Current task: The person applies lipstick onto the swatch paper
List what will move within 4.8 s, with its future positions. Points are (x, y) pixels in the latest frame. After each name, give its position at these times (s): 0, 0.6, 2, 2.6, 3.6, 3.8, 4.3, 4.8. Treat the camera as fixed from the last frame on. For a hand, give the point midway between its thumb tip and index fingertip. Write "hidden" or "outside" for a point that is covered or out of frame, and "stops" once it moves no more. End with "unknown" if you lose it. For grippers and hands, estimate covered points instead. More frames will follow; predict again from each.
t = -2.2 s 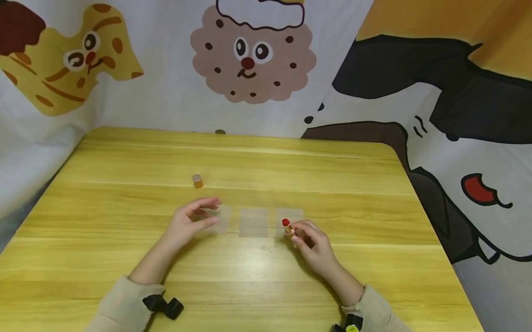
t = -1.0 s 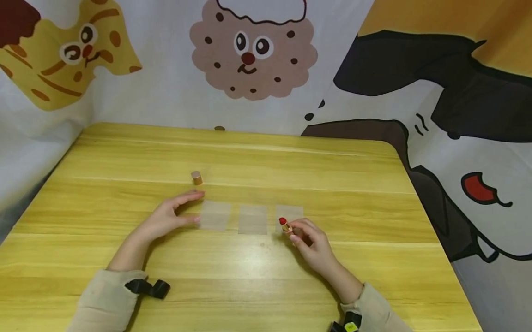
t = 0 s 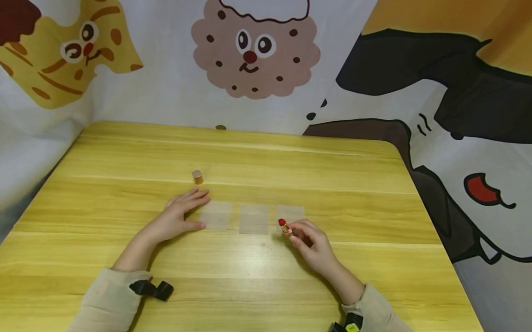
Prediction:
red lipstick: (286, 229) (286, 224) (265, 212) (247, 209) (237, 204) (237, 203) (236, 206) (235, 210)
right hand: (290, 235) (290, 233) (271, 218) (253, 213) (243, 205) (242, 206) (242, 209) (239, 212)

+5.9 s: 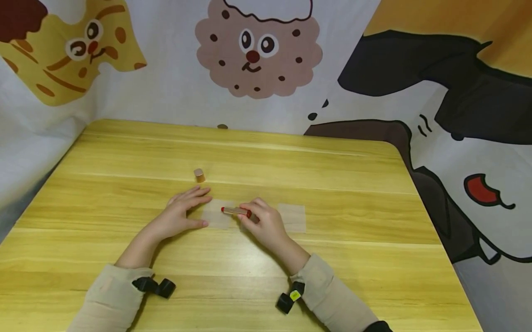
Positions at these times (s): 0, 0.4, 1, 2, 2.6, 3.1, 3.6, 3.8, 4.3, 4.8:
red lipstick: (238, 212) (238, 213) (237, 216) (237, 212) (241, 202) (248, 202) (257, 204) (263, 205) (276, 207) (282, 208)
right hand: (239, 213) (239, 214) (238, 217) (241, 213) (248, 205) (253, 205) (263, 208) (269, 208) (283, 211) (289, 211)

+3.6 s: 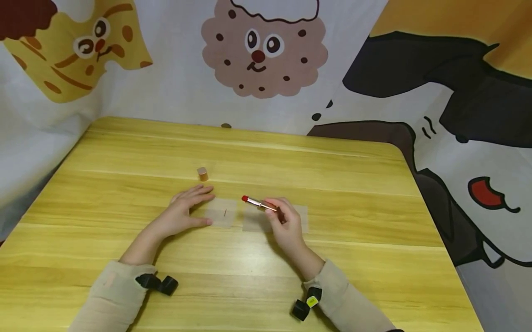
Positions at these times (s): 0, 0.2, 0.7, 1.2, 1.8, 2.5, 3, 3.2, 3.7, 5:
red lipstick: (260, 204) (266, 205) (280, 207) (285, 208) (289, 211) (289, 211) (288, 212) (287, 212) (287, 212) (282, 211)
left hand: (214, 209) (213, 206) (216, 204) (223, 204) (241, 212) (252, 217) stops
right hand: (267, 207) (272, 208) (286, 211) (292, 211) (296, 214) (296, 215) (295, 215) (295, 215) (294, 216) (289, 215)

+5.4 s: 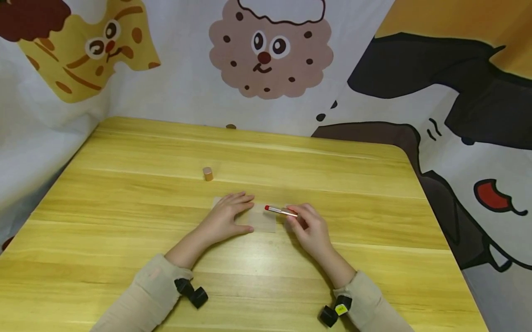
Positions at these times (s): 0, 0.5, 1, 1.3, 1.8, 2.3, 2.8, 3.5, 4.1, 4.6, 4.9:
red lipstick: (282, 212) (280, 214) (280, 216) (280, 218) (279, 220) (278, 222) (279, 220) (287, 210) (295, 208) (305, 209) (309, 209)
right hand: (288, 214) (286, 216) (284, 217) (284, 218) (283, 221) (283, 223) (284, 221) (295, 213) (302, 210) (313, 212) (317, 212)

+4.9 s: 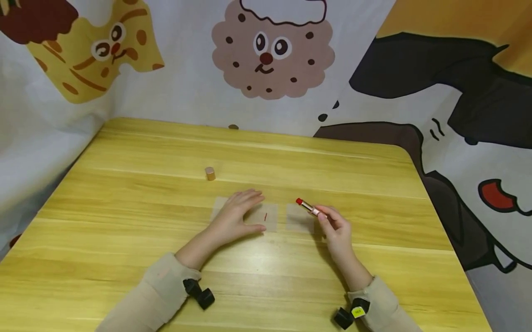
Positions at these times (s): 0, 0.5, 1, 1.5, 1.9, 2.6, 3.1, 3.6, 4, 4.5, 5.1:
red lipstick: (311, 208) (322, 210) (321, 210) (320, 210) (320, 210) (328, 209) (328, 210) (326, 216) (323, 217) stops
left hand: (266, 213) (276, 216) (285, 218) (292, 218) stops
right hand: (319, 211) (330, 213) (329, 214) (328, 213) (328, 213) (336, 213) (337, 214) (334, 219) (331, 220) stops

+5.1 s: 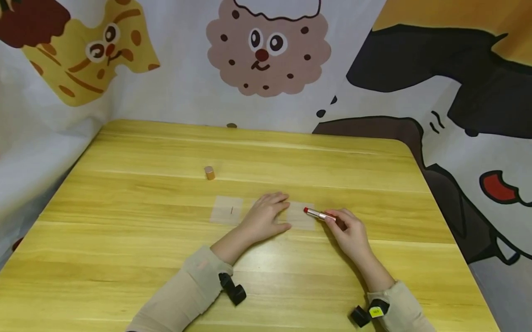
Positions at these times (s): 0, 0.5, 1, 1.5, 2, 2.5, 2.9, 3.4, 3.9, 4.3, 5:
red lipstick: (320, 215) (319, 217) (320, 220) (320, 220) (322, 216) (326, 209) (328, 206) (328, 208) (324, 210) (317, 213) (311, 216)
right hand: (327, 217) (327, 219) (327, 220) (327, 220) (331, 217) (336, 213) (337, 211) (335, 212) (330, 215) (323, 217) (318, 220)

